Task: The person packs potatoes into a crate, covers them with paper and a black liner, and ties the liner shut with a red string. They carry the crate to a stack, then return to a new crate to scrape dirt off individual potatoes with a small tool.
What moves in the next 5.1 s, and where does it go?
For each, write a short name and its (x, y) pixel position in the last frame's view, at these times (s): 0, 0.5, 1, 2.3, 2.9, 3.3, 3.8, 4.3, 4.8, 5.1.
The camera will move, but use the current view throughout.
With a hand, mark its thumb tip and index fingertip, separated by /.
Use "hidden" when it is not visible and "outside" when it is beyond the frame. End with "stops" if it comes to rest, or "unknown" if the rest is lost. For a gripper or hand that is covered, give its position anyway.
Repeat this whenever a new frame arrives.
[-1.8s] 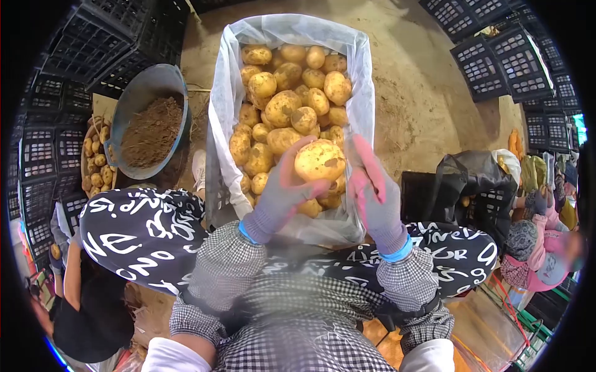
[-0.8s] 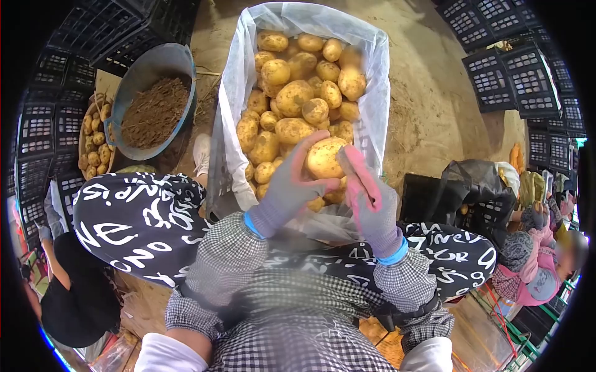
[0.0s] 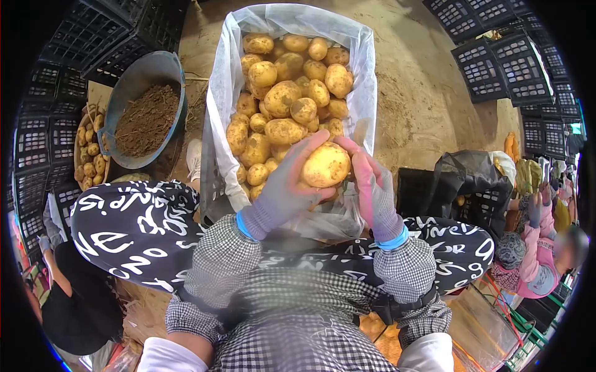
yellow potato: (325, 165) (323, 174) (324, 174) (328, 183) (325, 176) (325, 175) (323, 184) (324, 187) (344, 196) (522, 227)
small scraper with green cord: (359, 133) (346, 139) hidden hidden (348, 142) (361, 144) (353, 151) hidden hidden hidden
left hand: (333, 192)/(326, 135) (330, 199)/(330, 148) (328, 201)/(327, 149) (311, 176)/(323, 160) (316, 170)/(328, 153) (300, 154)/(336, 162) (305, 158)/(338, 173) (324, 200)/(325, 166) (323, 170)/(317, 155) (273, 79)/(252, 60)
right hand: (341, 166)/(342, 135) (333, 172)/(329, 149) (322, 184)/(336, 151) (359, 198)/(322, 151) (332, 189)/(336, 153) (342, 183)/(347, 157) (343, 194)/(338, 167) (333, 203)/(346, 158) (339, 213)/(364, 170) (516, 226)/(526, 221)

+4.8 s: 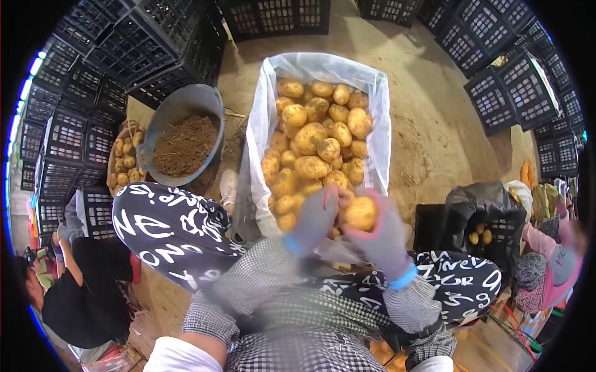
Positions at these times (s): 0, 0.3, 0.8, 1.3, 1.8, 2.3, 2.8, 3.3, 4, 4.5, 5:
yellow potato: (359, 213) (529, 238) hidden hidden hidden hidden hidden hidden hidden hidden hidden
yellow potato: (293, 115) (297, 112) (344, 138) (345, 194) (349, 193) (348, 197) (332, 188) (336, 191) (346, 192) (351, 201) (505, 209)
small scraper with green cord: hidden hidden hidden hidden hidden hidden (365, 175) (358, 181) (379, 169) (376, 174) hidden
left hand: (342, 194)/(339, 182) (303, 120)/(286, 102) (354, 145)/(342, 119) (338, 185)/(345, 173) (337, 184)/(350, 167) (348, 212)/(353, 174) (327, 191)/(339, 166) (332, 200)/(341, 170) (350, 207)/(356, 175) (350, 209)/(359, 188) (309, 179)/(313, 167)
right hand: (355, 228)/(376, 191) (523, 237)/(534, 232) (518, 224)/(519, 214) (342, 216)/(359, 176) (351, 213)/(363, 177) (362, 204)/(358, 182) (371, 192)/(368, 170) (367, 198)/(366, 174) (346, 218)/(360, 176) (346, 219)/(364, 180) (501, 220)/(505, 203)

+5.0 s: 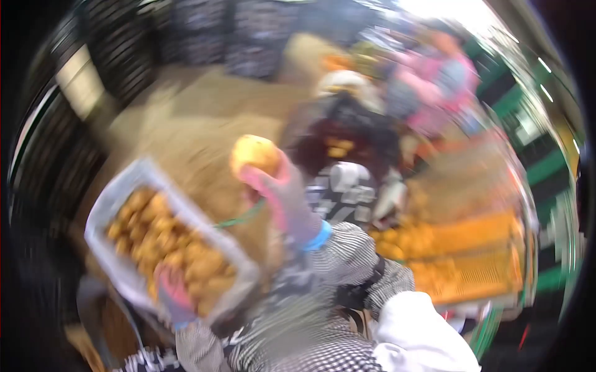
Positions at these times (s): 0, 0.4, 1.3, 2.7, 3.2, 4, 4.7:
yellow potato: (254, 156) (522, 143) hidden hidden hidden hidden hidden
round yellow potato: hidden hidden (171, 232) (178, 264) (187, 265) (192, 270) (187, 267)
small scraper with green cord: hidden hidden (223, 172) (181, 242) (180, 239) (182, 244) (182, 248)
left hand: (169, 274)/(165, 263) (169, 261)/(169, 249) (178, 232)/(165, 227) (181, 266)/(171, 254) (192, 269)/(182, 254) (207, 276)/(180, 258) (196, 275)/(175, 255)
right hand: (249, 173)/(254, 149) (524, 146)/(516, 131) (227, 194)/(219, 185) (183, 244)/(183, 255) (185, 247)/(183, 248) (186, 254)/(187, 252) (189, 253)/(189, 256)

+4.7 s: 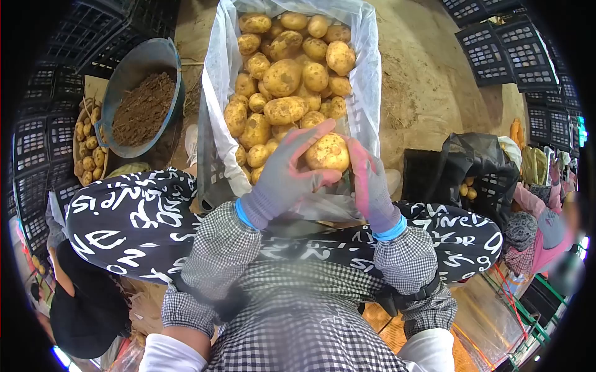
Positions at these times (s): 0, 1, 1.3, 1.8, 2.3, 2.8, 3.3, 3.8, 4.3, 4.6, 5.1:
round yellow potato: (327, 153) (332, 144) (331, 142) (333, 153) hidden hidden hidden hidden hidden hidden hidden
small yellow potato: hidden hidden hidden hidden hidden hidden hidden hidden (279, 134) (265, 144) (302, 185)
small scraper with green cord: (343, 128) hidden hidden hidden hidden hidden hidden hidden hidden hidden (338, 150)
left hand: (335, 178)/(329, 126) (322, 134)/(326, 123) (326, 136)/(335, 129) (318, 133)/(327, 125) (311, 116)/(319, 108) (272, 119)/(280, 103) (178, 97)/(186, 81) (258, 163)/(258, 144) (278, 151)/(277, 117) (253, 165)/(271, 127) (289, 179)/(296, 157)
right hand: (354, 147)/(333, 140) (341, 148)/(332, 131) (325, 168)/(346, 121) (324, 173)/(343, 130) unknown

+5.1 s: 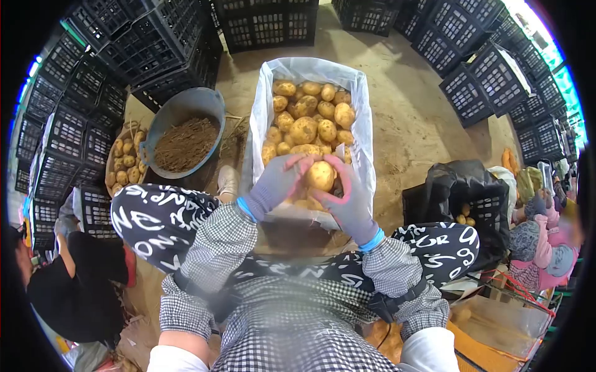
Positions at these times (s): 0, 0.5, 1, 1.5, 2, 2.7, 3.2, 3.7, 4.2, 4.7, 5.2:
small yellow potato: (320, 176) (390, 159) hidden hidden hidden hidden hidden hidden hidden hidden hidden
small scraper with green cord: (341, 152) (401, 142) (401, 141) (401, 140) (400, 139) (354, 151) (344, 150) (333, 149) hidden hidden hidden
left hand: (313, 167)/(316, 163) (310, 146)/(313, 139) (328, 160)/(332, 154) (311, 154)/(312, 147) (324, 208)/(313, 193) (323, 174)/(313, 164) (315, 161)/(332, 169) (309, 167)/(325, 167) (315, 174)/(315, 146) (319, 186)/(317, 143) (323, 180)/(325, 158)
right hand: (317, 192)/(328, 157) (398, 170)/(395, 148) unknown

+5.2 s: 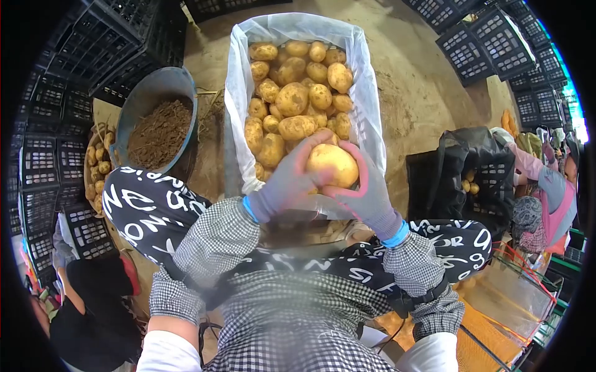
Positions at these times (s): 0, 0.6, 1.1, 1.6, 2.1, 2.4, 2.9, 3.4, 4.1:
oval yellow potato: (332, 166) (472, 161) (481, 184) (490, 216) hidden hidden hidden hidden hidden
speckled yellow potato: hidden hidden hidden (329, 170) (320, 166) (316, 157) (326, 160) hidden hidden
small scraper with green cord: hidden hidden hidden hidden hidden hidden (342, 135) (402, 129) (477, 128)
left hand: (332, 170)/(329, 138) (304, 165)/(299, 151) (324, 185)/(312, 158) (333, 202)/(330, 143) (319, 165)/(329, 152) (325, 173)/(322, 135) (312, 156)/(321, 142) (295, 142)/(298, 132) (276, 145)/(269, 125)
right hand: (329, 191)/(345, 144) (474, 165)/(470, 157) (472, 171)/(470, 164) (342, 187)/(333, 173) (328, 177)/(336, 151) (339, 163)/(338, 146) (320, 178)/(332, 144) unknown

